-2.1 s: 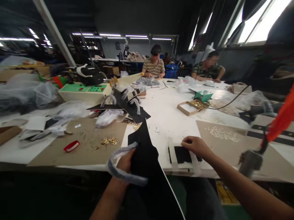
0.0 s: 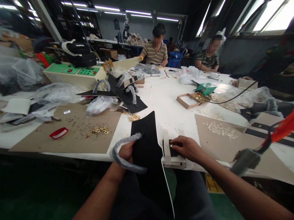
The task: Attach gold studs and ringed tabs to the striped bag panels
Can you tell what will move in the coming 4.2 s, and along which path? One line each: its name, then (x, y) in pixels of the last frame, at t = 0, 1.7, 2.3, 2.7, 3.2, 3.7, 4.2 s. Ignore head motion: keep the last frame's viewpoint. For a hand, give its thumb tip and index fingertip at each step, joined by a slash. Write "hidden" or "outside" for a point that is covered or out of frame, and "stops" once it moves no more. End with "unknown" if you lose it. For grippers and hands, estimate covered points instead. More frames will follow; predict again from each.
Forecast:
striped bag panel with handle: (149, 162) (159, 201) outside (194, 212) (181, 183) (181, 176) (181, 175)
left hand: (141, 137)/(144, 133) (144, 169)/(147, 160) outside/(174, 206) (188, 179)/(180, 166) (176, 165)/(174, 162) (172, 144)/(172, 144) (171, 143)/(171, 143)
right hand: (173, 147)/(170, 146) (195, 150)/(188, 141) (208, 205)/(188, 203) (200, 169)/(186, 164) (182, 164)/(177, 165) (177, 144)/(178, 149) (177, 143)/(179, 148)

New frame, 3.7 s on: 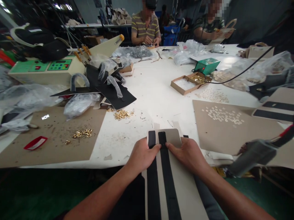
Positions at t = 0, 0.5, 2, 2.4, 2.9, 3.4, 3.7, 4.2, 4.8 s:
striped bag panel with handle: (171, 182) (171, 179) (171, 160) (171, 155) (171, 167) (170, 178) (169, 174) (170, 177) (171, 180)
round gold stud: hidden hidden hidden hidden hidden hidden (214, 123) (205, 129) (160, 140)
left hand: (160, 144)/(161, 143) (160, 142)/(161, 141) (162, 143)/(163, 137) (161, 142)/(160, 136) (162, 146)/(162, 139) (164, 151)/(163, 142) stops
right hand: (168, 142)/(170, 147) (168, 141)/(171, 145) (185, 129)/(184, 126) (222, 120)/(219, 116) (220, 122)/(218, 125) (218, 122)/(219, 123) (218, 124)/(219, 126) (204, 127)/(203, 129) (162, 143)/(163, 146)

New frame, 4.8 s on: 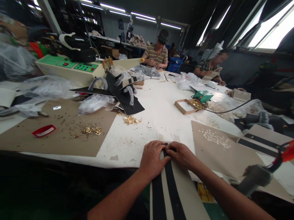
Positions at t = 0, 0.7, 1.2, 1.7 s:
right hand: (168, 151)/(168, 154) (169, 152)/(168, 153) (193, 151)/(191, 149) (238, 179)/(244, 182)

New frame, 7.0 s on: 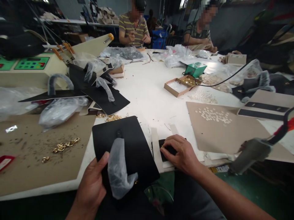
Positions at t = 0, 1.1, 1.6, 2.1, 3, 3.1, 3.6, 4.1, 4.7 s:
striped bag panel with handle: hidden (125, 154) (126, 154) (126, 159) (127, 169) (128, 174) (136, 187) (136, 199) (134, 185)
right hand: (164, 147)/(164, 148) (164, 146)/(161, 148) (164, 148)/(163, 150) (165, 147)/(161, 148) (169, 148)/(164, 146) (167, 148)/(164, 147) (166, 149)/(163, 150) (169, 145)/(164, 140) (166, 147)/(164, 141)

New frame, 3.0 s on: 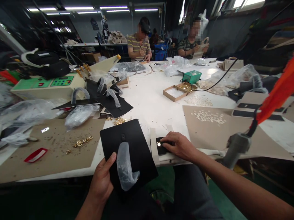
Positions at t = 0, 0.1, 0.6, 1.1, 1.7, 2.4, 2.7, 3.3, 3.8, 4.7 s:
striped bag panel with handle: (128, 158) (128, 160) (134, 169) (134, 177) (133, 169) (128, 167) (127, 166) (123, 181) (146, 190) (175, 192)
left hand: (118, 154)/(118, 149) (117, 158)/(117, 154) (121, 167)/(120, 164) (121, 176)/(120, 172) (121, 166)/(119, 166) (116, 165)/(115, 162) (116, 164)/(116, 160) (111, 184)/(112, 176) (157, 219)/(155, 194) (163, 165)/(161, 164)
right hand: (163, 144)/(159, 143) (162, 144)/(159, 144) (161, 145)/(159, 146) (164, 142)/(160, 138) (162, 144)/(160, 139) (162, 144)/(160, 140) (162, 144)/(160, 140) (166, 138)/(162, 133) outside/(149, 178) (169, 164)/(170, 166)

